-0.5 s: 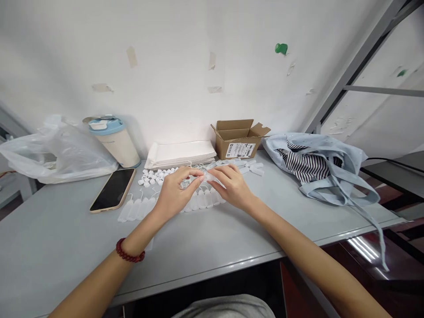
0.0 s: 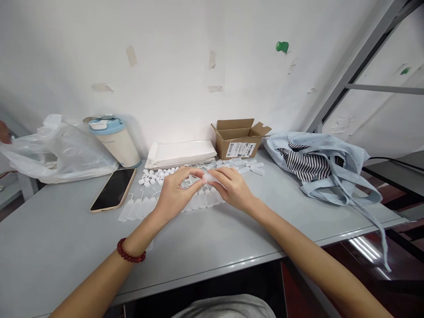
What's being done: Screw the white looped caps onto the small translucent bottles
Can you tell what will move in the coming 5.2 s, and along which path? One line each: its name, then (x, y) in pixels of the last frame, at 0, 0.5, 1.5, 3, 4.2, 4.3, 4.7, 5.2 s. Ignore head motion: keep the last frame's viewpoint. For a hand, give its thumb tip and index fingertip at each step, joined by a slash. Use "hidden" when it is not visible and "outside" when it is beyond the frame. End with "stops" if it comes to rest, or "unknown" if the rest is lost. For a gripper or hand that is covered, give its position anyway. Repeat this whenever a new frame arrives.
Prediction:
small translucent bottle: (209, 178) (207, 181) (212, 182) (162, 235) stops
white looped cap: (202, 177) (204, 176) (209, 172) (163, 216) (164, 218) stops
left hand: (207, 179)/(204, 178) (207, 181)/(209, 178) (206, 177)/(185, 153) (165, 245)/(164, 224) (159, 244)/(164, 223) (159, 244)/(163, 222) (171, 217)/(173, 201) (192, 169)/(193, 173)
right hand: (211, 181)/(205, 173) (211, 184)/(204, 178) (212, 178)/(205, 172) (205, 191)/(202, 194) (208, 186)/(207, 190) (211, 183)/(209, 187) (230, 163)/(229, 166) (239, 167)/(233, 166)

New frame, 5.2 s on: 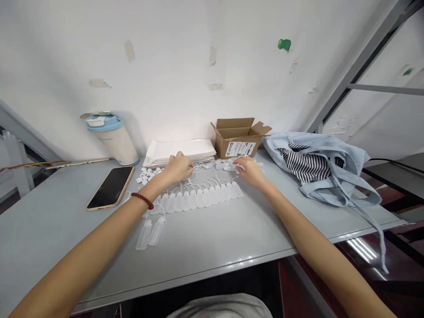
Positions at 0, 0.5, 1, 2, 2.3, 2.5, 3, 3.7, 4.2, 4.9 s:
small translucent bottle: hidden (231, 168) (232, 165) (216, 164) (214, 165) (214, 165) (217, 165) (233, 158) (205, 182) (203, 185)
white looped cap: hidden (191, 159) (186, 157) (207, 157) (209, 160) (208, 160) (214, 162) (189, 165) (200, 180) (197, 185)
left hand: (191, 168)/(192, 172) (189, 160)/(192, 161) (186, 156)/(189, 154) (209, 161)/(208, 153) (212, 163)/(212, 157) (208, 162)/(210, 157) (212, 166)/(213, 165) (192, 164)/(188, 166) (205, 184)/(202, 181) (208, 186)/(205, 188)
right hand: (238, 167)/(232, 166) (234, 171)/(229, 168) (234, 167)/(228, 160) (213, 168)/(212, 160) (214, 168)/(211, 163) (214, 166)/(212, 165) (216, 165)/(213, 165) (230, 162)/(227, 155) (206, 186)/(196, 174) (209, 186)/(195, 177)

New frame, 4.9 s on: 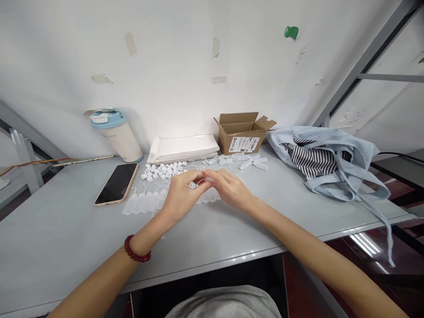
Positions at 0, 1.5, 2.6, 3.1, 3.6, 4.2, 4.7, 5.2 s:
small translucent bottle: (208, 180) (209, 179) (214, 179) (215, 178) (214, 178) (178, 220) (170, 227) (168, 229)
white looped cap: (202, 180) (201, 177) (214, 172) (214, 170) (214, 169) (181, 204) (176, 211) (172, 214)
left hand: (212, 181)/(210, 183) (211, 178)/(211, 177) (216, 188)/(216, 172) (217, 189)/(218, 175) (216, 189)/(218, 174) (177, 228)/(184, 207) (168, 238)/(175, 218) (166, 239)/(172, 218)
right hand: (213, 181)/(200, 172) (207, 187)/(204, 172) (209, 178)/(217, 172) (212, 176)/(219, 172) (211, 176)/(219, 173) (218, 163)/(220, 168) (217, 166)/(219, 169) (218, 166)/(219, 169)

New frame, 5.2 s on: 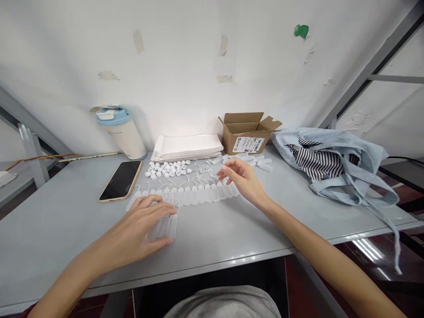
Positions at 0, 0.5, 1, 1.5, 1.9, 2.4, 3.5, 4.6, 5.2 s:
small translucent bottle: hidden hidden hidden hidden hidden hidden (247, 165) (218, 172) (214, 172)
white looped cap: hidden hidden hidden hidden hidden hidden (195, 159) (201, 165) (207, 165)
left hand: (169, 237)/(176, 216) (170, 237)/(176, 218) (169, 237)/(176, 216) (169, 235)/(176, 217) (168, 234)/(175, 215) (173, 202)/(175, 194) (195, 162)/(196, 163) (203, 163)/(201, 164) (208, 166)/(209, 167)
right hand: (223, 166)/(223, 169) (226, 162)/(227, 167) (230, 159)/(231, 163) (230, 159)/(231, 163) (231, 159)/(232, 163) (239, 153)/(240, 156) (257, 168)/(245, 165) (220, 178)/(218, 171) (218, 179)/(216, 170)

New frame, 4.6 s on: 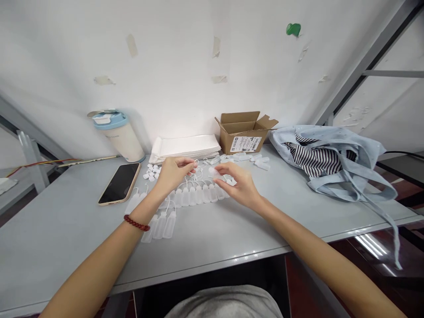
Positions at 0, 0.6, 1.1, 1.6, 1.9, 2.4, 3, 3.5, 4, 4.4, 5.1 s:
small translucent bottle: (214, 173) (210, 173) (215, 174) (217, 172) (217, 172) (217, 172) (216, 180) (200, 202) (176, 228) stops
white looped cap: (198, 166) (203, 166) (211, 166) (215, 166) (216, 166) (217, 164) (215, 170) (199, 187) (180, 212) stops
left hand: (199, 164)/(198, 165) (205, 167)/(206, 168) (209, 174)/(216, 171) (209, 176)/(220, 172) (209, 174)/(219, 169) (216, 180)/(219, 168) (218, 187)/(220, 175) (199, 210)/(202, 193) (177, 233)/(184, 218) stops
right hand: (216, 178)/(215, 171) (215, 180)/(212, 171) (215, 179)/(211, 165) (216, 176)/(214, 164) (215, 176)/(215, 166) (215, 176)/(214, 169) (214, 178)/(214, 174) (216, 175)/(215, 178) (217, 171)/(217, 174) stops

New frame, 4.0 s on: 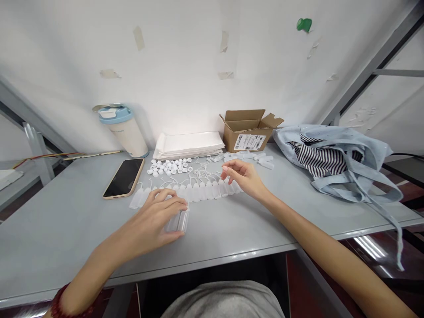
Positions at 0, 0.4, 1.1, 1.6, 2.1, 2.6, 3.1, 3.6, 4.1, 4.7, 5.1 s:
small translucent bottle: hidden hidden hidden hidden hidden hidden hidden (264, 159) (258, 163) (217, 178) (217, 181)
white looped cap: hidden hidden hidden hidden hidden hidden hidden hidden (195, 160) (208, 178) (211, 179)
left hand: (181, 228)/(188, 213) (179, 227)/(184, 213) (180, 229)/(186, 215) (179, 226)/(184, 216) (179, 229)/(183, 217) (185, 221)/(186, 208) (194, 170)/(201, 173) (194, 160)/(205, 154) (195, 159)/(195, 164) (206, 176)/(209, 181) (212, 178)/(215, 178)
right hand: (222, 168)/(222, 171) (224, 167)/(223, 170) (224, 167)/(222, 170) (223, 167)/(223, 171) (224, 166)/(224, 170) (238, 153)/(238, 157) (253, 152)/(251, 152) (269, 160)/(262, 156) (260, 166)/(258, 164) (221, 186)/(217, 171) (219, 186)/(215, 179)

